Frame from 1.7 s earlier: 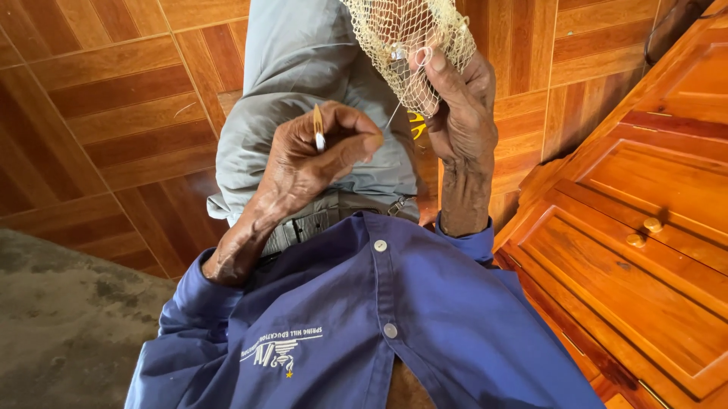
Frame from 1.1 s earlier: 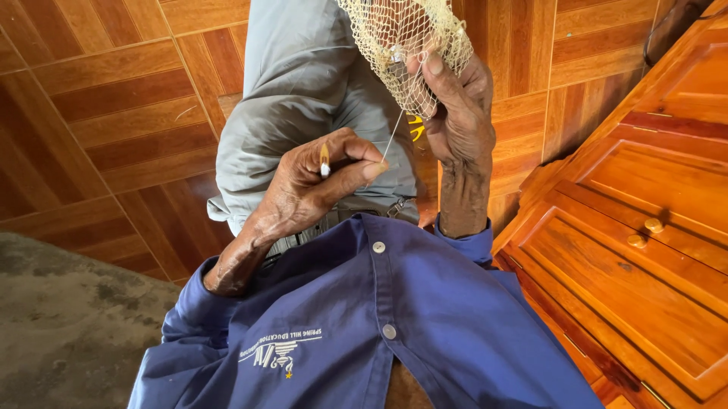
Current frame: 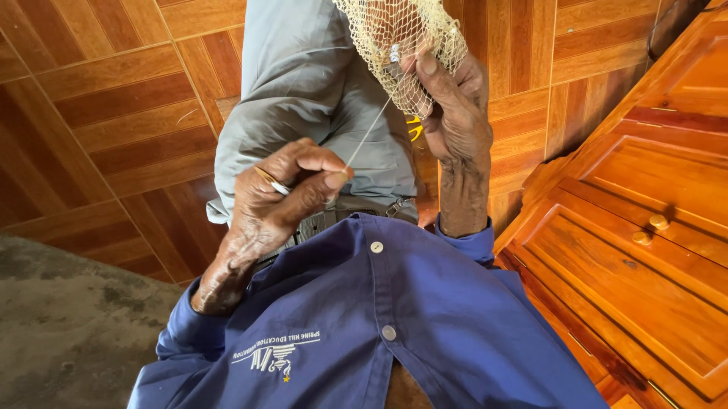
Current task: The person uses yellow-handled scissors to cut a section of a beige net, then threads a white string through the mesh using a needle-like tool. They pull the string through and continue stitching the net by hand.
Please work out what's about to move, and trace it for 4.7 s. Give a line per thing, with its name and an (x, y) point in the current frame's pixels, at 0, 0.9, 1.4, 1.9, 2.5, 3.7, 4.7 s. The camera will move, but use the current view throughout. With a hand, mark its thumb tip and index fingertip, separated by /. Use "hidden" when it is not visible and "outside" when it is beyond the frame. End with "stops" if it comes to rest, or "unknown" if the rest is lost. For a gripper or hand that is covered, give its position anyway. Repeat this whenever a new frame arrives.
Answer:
beige mesh net: (406, 50) (405, 49) (405, 49) (409, 48) (411, 47) (434, 38) (455, 24)
wooden netting needle with white string: (278, 185) (326, 189) (323, 187) (308, 186) (300, 199) (330, 203) (345, 181)
left hand: (341, 186)/(344, 176) (368, 181)/(374, 171) (368, 181)/(374, 172) (361, 186)/(364, 173) (359, 197)/(360, 186) (383, 188)/(385, 177) (389, 168)/(397, 139)
right hand: (431, 72)/(439, 75) (432, 74)/(455, 83) (433, 71)/(461, 84) (437, 75)/(464, 77) (440, 74)/(469, 76) (447, 67)/(438, 41) (461, 71)/(449, 40)

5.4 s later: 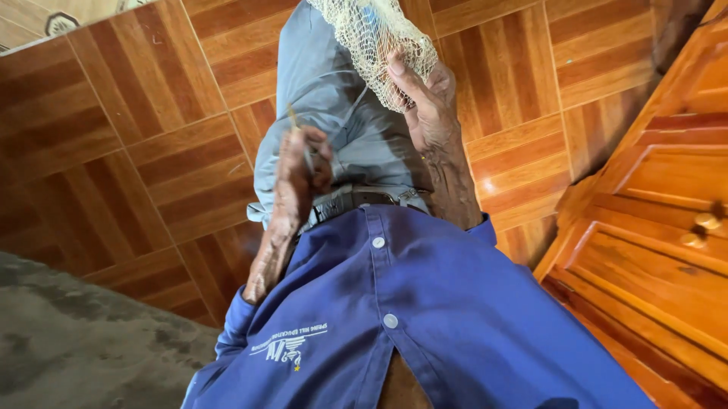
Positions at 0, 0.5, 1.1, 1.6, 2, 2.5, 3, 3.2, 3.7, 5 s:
beige mesh net: (384, 48) (386, 55) (377, 59) (380, 57) (380, 56) (379, 67) (382, 72) (381, 72) (383, 72) (388, 75)
wooden netting needle with white string: (305, 148) (286, 128) (333, 82) (327, 88) (326, 89) (334, 94) (342, 90) (343, 87) (346, 86) (370, 84)
left hand: (299, 132)/(316, 138) (296, 134)/(299, 116) (333, 93)/(341, 78) (319, 93)/(337, 71) (315, 91)/(332, 72) (334, 106)/(340, 88) (342, 101)/(350, 86) (344, 98)/(351, 83) (340, 97)/(349, 85) (364, 93)/(375, 82)
right hand: (404, 78)/(429, 79) (410, 88)/(434, 99) (406, 93)/(409, 94) (406, 86)/(399, 74) (411, 85)/(413, 82) (404, 94)/(400, 90) (405, 94)/(422, 108) (408, 93)/(429, 107) (410, 95)/(431, 101) (399, 99)/(422, 109)

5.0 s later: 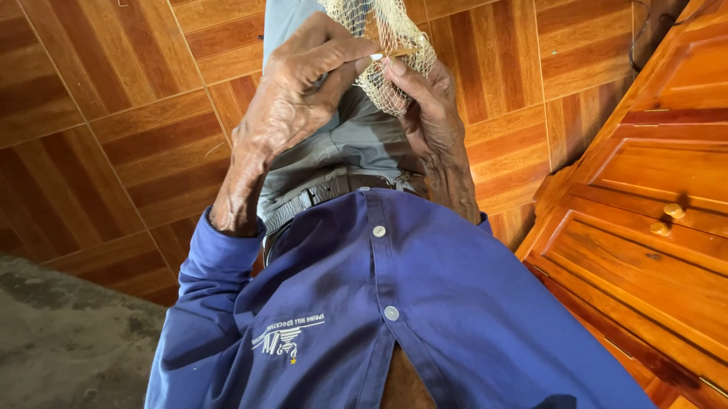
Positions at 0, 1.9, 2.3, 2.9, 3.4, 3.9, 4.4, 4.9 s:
beige mesh net: (387, 48) (401, 82) (380, 51) (373, 53) stops
wooden netting needle with white string: (371, 58) (417, 42) (304, 38) (277, 44) (298, 59) (333, 79) (329, 87) (352, 103)
left hand: (363, 67)/(377, 55) (252, 188)/(413, 11) (358, 108)/(386, 85) (328, 90)/(348, 73) (342, 108)/(364, 80) (366, 134)/(377, 101) (355, 143)/(375, 122) (331, 149)/(336, 138)
right hand: (399, 76)/(423, 86) (394, 85)/(400, 72) (400, 82)/(423, 83) (396, 87)/(422, 88) (395, 83)/(422, 86) (398, 77)/(416, 79) (399, 77)/(422, 90) (397, 79)/(417, 86)

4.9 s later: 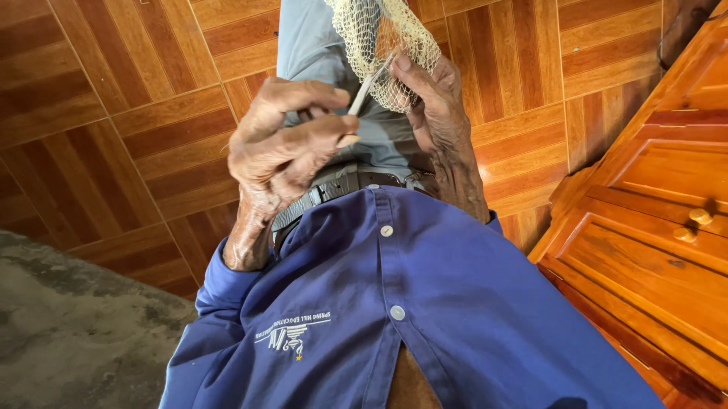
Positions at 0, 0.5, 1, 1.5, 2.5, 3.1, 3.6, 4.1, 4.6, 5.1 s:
beige mesh net: (387, 45) (385, 53) (391, 53) (392, 58) (391, 60) (391, 58) (393, 57) (398, 55) (381, 55) (392, 51)
wooden netting needle with white string: (362, 97) (324, 101) (282, 94) (336, 108) (308, 104) (305, 98) (314, 103) (341, 122) (319, 121) (318, 150)
left hand: (341, 144)/(346, 132) (279, 179)/(281, 98) (314, 127)/(309, 94) (373, 113)/(374, 102) (357, 97)/(361, 94) (360, 90)/(364, 86) (370, 94)/(375, 92) (391, 119)/(397, 114) (355, 114)/(355, 103) (319, 93)/(336, 104)
right hand: (411, 73)/(432, 80) (397, 96)/(400, 79) (406, 83)/(428, 73) (409, 82)/(418, 76) (412, 83)/(437, 92) (412, 82)/(438, 89) (398, 86)/(411, 75) (397, 82)/(409, 77) (395, 92)/(422, 88) (412, 81)/(411, 58)

